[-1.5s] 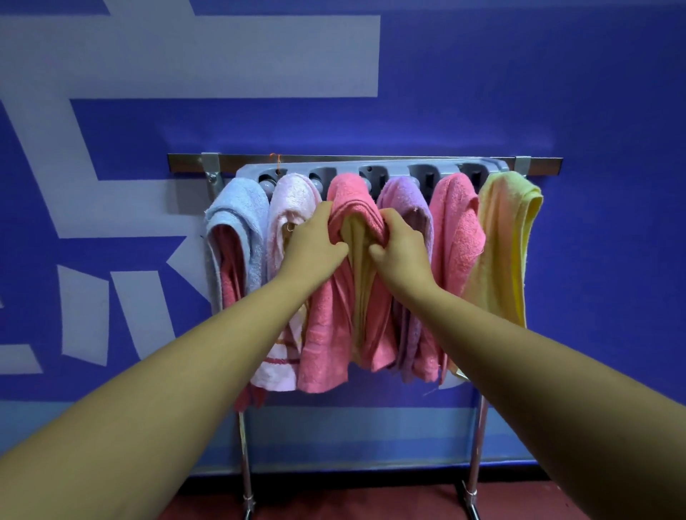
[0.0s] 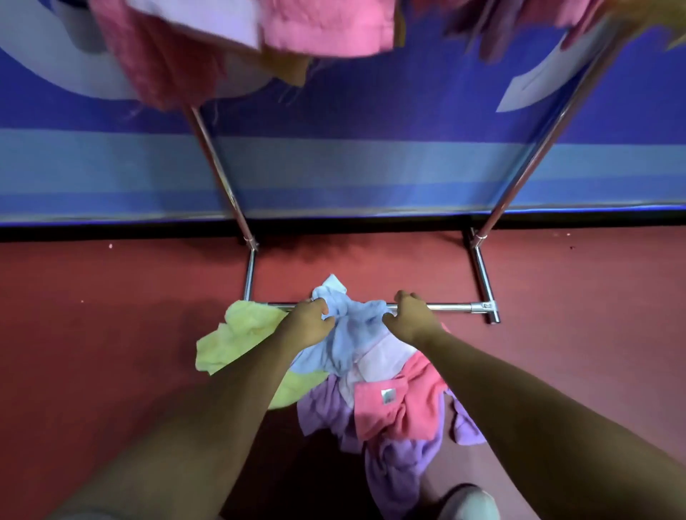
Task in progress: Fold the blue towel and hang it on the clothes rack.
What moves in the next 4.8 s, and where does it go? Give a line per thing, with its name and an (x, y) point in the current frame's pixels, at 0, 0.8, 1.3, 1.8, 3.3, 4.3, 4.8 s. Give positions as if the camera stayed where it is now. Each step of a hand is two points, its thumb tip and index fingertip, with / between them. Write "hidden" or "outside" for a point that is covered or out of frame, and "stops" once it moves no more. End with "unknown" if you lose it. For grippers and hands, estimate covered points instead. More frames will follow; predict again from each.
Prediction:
light blue towel: (345, 327) (341, 322) (324, 290) (302, 422) (269, 449) (292, 460) (298, 456)
left hand: (330, 319)/(323, 318) (337, 306)/(331, 318) (301, 212)/(301, 231) (245, 260)/(270, 286) (270, 359)/(293, 287) (297, 332)/(277, 370) (306, 343)/(313, 335)
right hand: (388, 316)/(397, 306) (369, 315)/(372, 316) (367, 233)/(368, 238) (351, 323)/(384, 327) (285, 363)/(300, 345) (331, 369)/(345, 359) (323, 339)/(326, 339)

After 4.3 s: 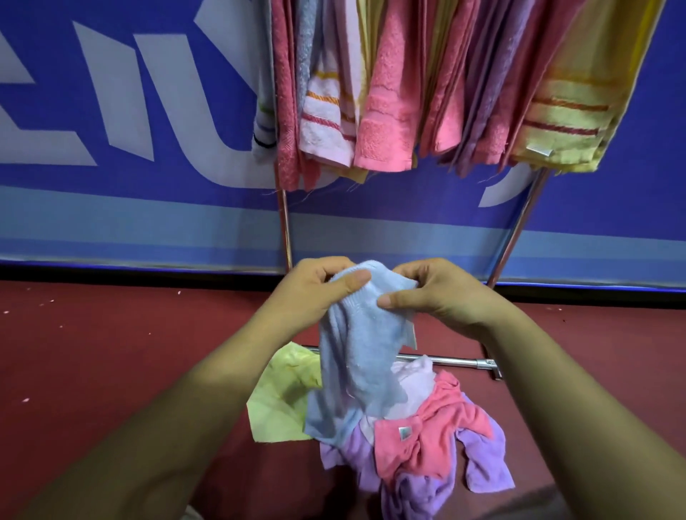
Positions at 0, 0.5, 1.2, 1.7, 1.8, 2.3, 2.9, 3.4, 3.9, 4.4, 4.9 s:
light blue towel: (359, 348) (363, 344) (357, 330) (358, 334) (361, 335) (354, 329) (357, 323) (349, 316) (360, 316) (362, 319) (440, 209)
left hand: (370, 274)/(358, 293) (376, 272)/(372, 287) (291, 223)/(287, 246) (354, 269)/(363, 268) (382, 293)/(376, 273) (359, 267)/(351, 270) (346, 257)/(344, 257) (333, 235)/(320, 265) (318, 236)/(327, 231) (313, 224)/(322, 216) outside
right hand: (380, 304)/(386, 304) (378, 285)/(380, 286) (417, 305)/(421, 309) (399, 267)/(388, 246) (391, 271)/(381, 245) (402, 277)/(413, 282) (396, 289)/(412, 289) (408, 280)/(425, 297) (423, 255)/(423, 261) (431, 239)/(431, 244) outside

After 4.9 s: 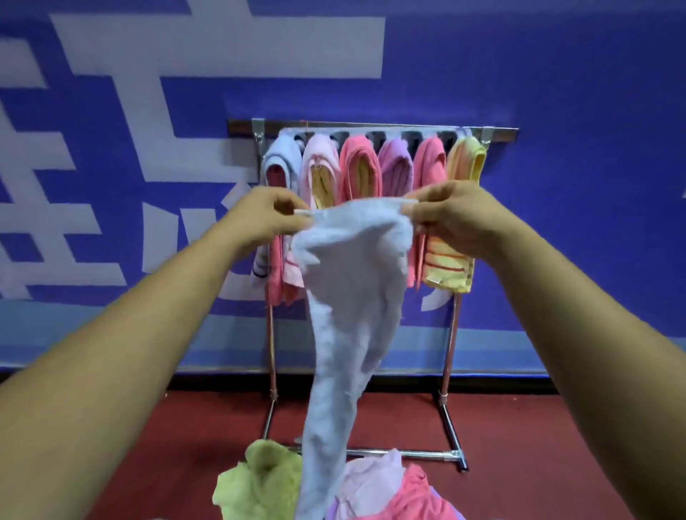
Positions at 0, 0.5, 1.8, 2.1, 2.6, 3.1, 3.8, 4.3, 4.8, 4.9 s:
light blue towel: (345, 327) (380, 342) (347, 345) (376, 353) (374, 341) (359, 341) (379, 352) (347, 318) (347, 328) (355, 318)
left hand: (310, 220)/(311, 213) (336, 217)/(331, 211) (381, 183)/(372, 192) (372, 212)/(352, 226) (374, 200)/(376, 200) (380, 200)/(375, 198) (382, 366)/(373, 356) (352, 285)/(355, 284) (362, 300)/(357, 301) (357, 299)/(357, 308)
right hand: (403, 213)/(400, 209) (433, 198)/(439, 195) (376, 200)/(373, 202) (393, 212)/(404, 216) (401, 206)/(421, 203) (381, 204)/(386, 212) (404, 176)/(406, 183) (391, 296)/(389, 286) (362, 283)/(370, 290) (379, 262)/(383, 267)

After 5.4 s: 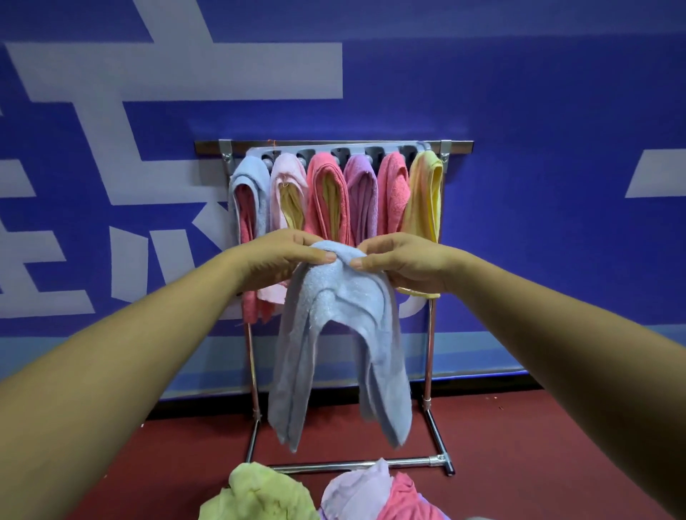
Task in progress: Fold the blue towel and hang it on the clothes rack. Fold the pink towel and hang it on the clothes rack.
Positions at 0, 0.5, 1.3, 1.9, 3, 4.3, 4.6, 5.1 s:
light blue towel: (338, 300) (354, 239) (350, 215) (351, 229) (354, 235) (346, 270) stops
pink towel: (407, 501) (407, 501) (407, 501) (407, 501) (407, 501) (407, 501) (407, 501) outside
left hand: (334, 258)/(344, 258) (356, 210)/(355, 219) (356, 151)/(357, 145) (343, 153)/(346, 139) (357, 194)/(350, 161) (321, 393)/(315, 389) (317, 437)/(310, 439) outside
right hand: (350, 265)/(348, 272) (377, 199)/(382, 208) (375, 147)/(377, 143) (388, 148)/(381, 149) (372, 188)/(369, 178) (357, 399)/(367, 386) (359, 445)/(369, 434) outside

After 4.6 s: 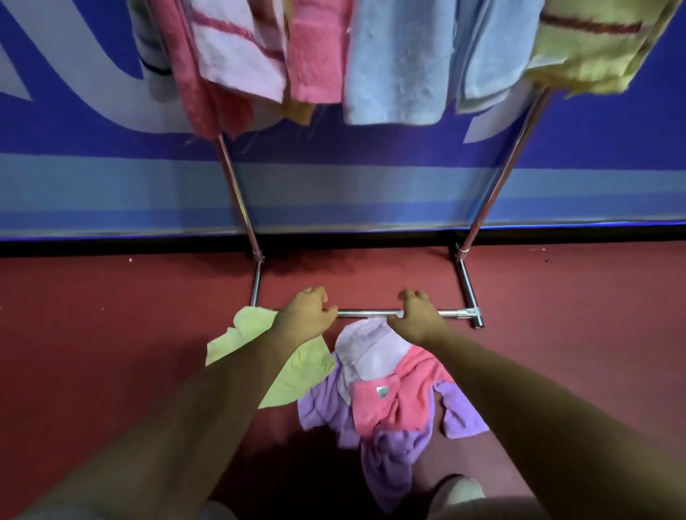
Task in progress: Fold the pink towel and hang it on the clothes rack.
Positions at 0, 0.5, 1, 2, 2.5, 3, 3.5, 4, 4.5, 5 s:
pink towel: (399, 392) (402, 375) (387, 381) (336, 453) (333, 438) (327, 324) (314, 381) (321, 427) (337, 414) (346, 393)
left hand: (333, 308)/(323, 308) (355, 385)/(349, 384) (353, 349)/(353, 350) (296, 237)/(299, 238) (267, 223)/(269, 225) (148, 174)/(146, 177) (197, 219)/(191, 215) (299, 262)/(307, 250) (312, 264)/(321, 263) (269, 240)/(276, 239)
right hand: (389, 318)/(401, 303) (383, 389)/(380, 389) (382, 364)/(385, 362) (338, 266)/(351, 280) (313, 292)/(324, 295) (422, 180)/(412, 183) (401, 251)/(393, 236) (352, 269)/(356, 267) (376, 292)/(386, 293) (415, 244)/(423, 249)

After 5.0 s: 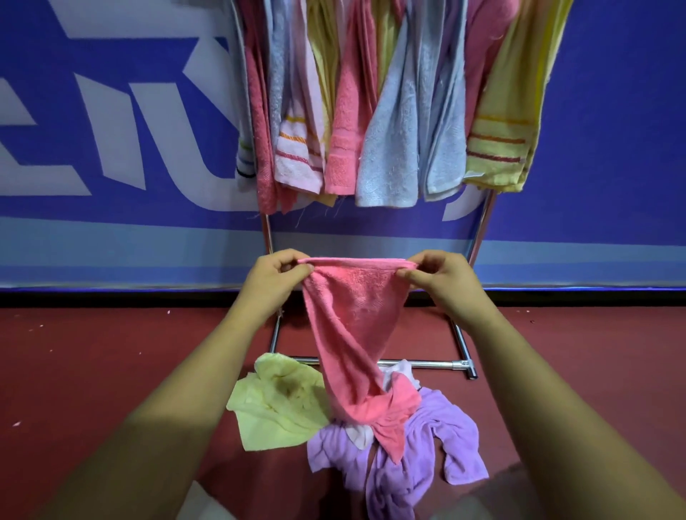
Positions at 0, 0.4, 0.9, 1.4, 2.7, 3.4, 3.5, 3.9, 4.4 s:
pink towel: (357, 338) (400, 225) (438, 196) (461, 209) (440, 214) (432, 214) (423, 213) (422, 216) (459, 225)
left hand: (309, 269)/(316, 267) (319, 72)/(333, 52) outside outside outside outside outside outside outside
right hand: (399, 273)/(404, 276) (471, 54)/(472, 61) outside outside outside outside outside outside outside

